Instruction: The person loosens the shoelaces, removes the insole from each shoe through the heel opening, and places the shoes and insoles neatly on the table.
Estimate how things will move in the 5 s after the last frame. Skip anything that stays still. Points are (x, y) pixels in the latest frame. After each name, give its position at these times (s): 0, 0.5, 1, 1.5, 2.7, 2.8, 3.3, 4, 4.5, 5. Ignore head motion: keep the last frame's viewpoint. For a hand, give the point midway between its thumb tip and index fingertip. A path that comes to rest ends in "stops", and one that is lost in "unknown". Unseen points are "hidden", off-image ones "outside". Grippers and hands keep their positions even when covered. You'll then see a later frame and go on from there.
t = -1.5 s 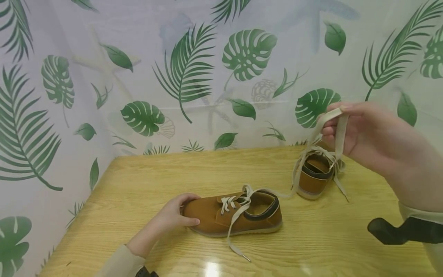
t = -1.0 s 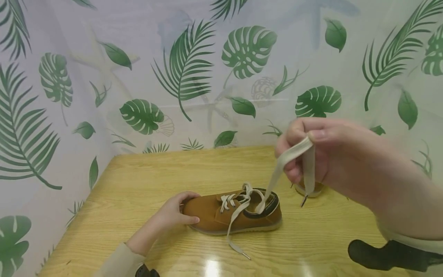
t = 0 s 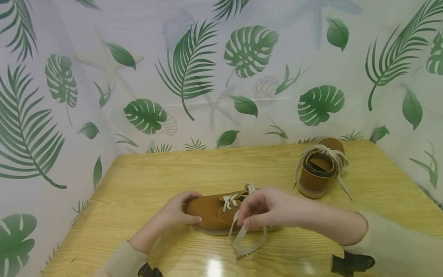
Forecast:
cream shoelace: (242, 231) (247, 202) (247, 202) (247, 202) (251, 208) (251, 208) (249, 207) (248, 205) (250, 199) (251, 206)
right hand: (247, 218) (250, 206) (252, 185) (252, 182) (259, 194) (259, 194) (257, 197) (258, 196) (259, 186) (258, 194)

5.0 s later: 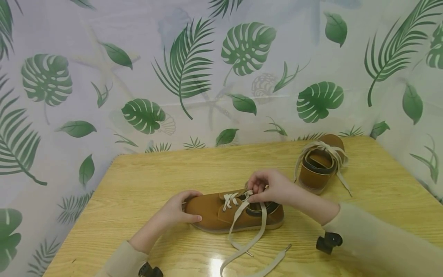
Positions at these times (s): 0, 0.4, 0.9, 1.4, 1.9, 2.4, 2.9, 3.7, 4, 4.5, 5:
cream shoelace: (246, 202) (247, 200) (248, 195) (249, 197) (249, 199) (249, 197) (249, 195) (251, 193) (252, 191) (253, 189) (253, 187)
right hand: (254, 191) (254, 187) (256, 181) (256, 185) (257, 187) (257, 182) (258, 179) (263, 177) (265, 173) (271, 170) (274, 166)

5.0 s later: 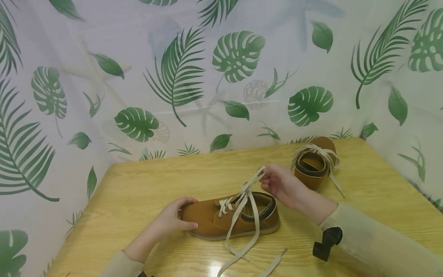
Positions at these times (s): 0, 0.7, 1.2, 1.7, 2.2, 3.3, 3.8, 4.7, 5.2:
cream shoelace: (246, 192) (247, 191) (247, 191) (249, 188) (250, 186) (267, 174) (268, 175) (268, 196) (257, 223)
right hand: (267, 170) (277, 156) (281, 150) (293, 135) (300, 129) (335, 111) (333, 108) (318, 159) (283, 227)

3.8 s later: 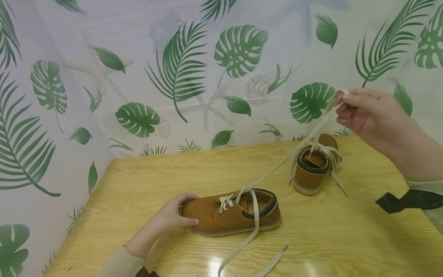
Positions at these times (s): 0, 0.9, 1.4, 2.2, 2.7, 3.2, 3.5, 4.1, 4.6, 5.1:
cream shoelace: (270, 172) (270, 193) (259, 219) (251, 231) (254, 227) stops
right hand: (337, 105) (322, 156) (286, 224) (260, 226) (260, 202) (263, 192) (263, 189) (264, 187) (263, 192) (261, 192)

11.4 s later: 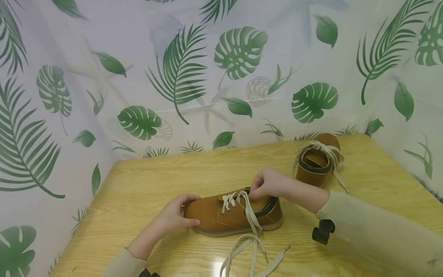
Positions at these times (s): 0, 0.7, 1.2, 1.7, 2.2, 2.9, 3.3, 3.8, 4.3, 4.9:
tan insole: (260, 205) (260, 203) (262, 202) (262, 199) (265, 195) (271, 196) (273, 195) (277, 193) (281, 191) (284, 191)
right hand: (256, 193) (259, 195) (257, 192) (257, 187) (267, 184) (276, 182) (279, 181) (286, 180) (290, 176) (297, 176)

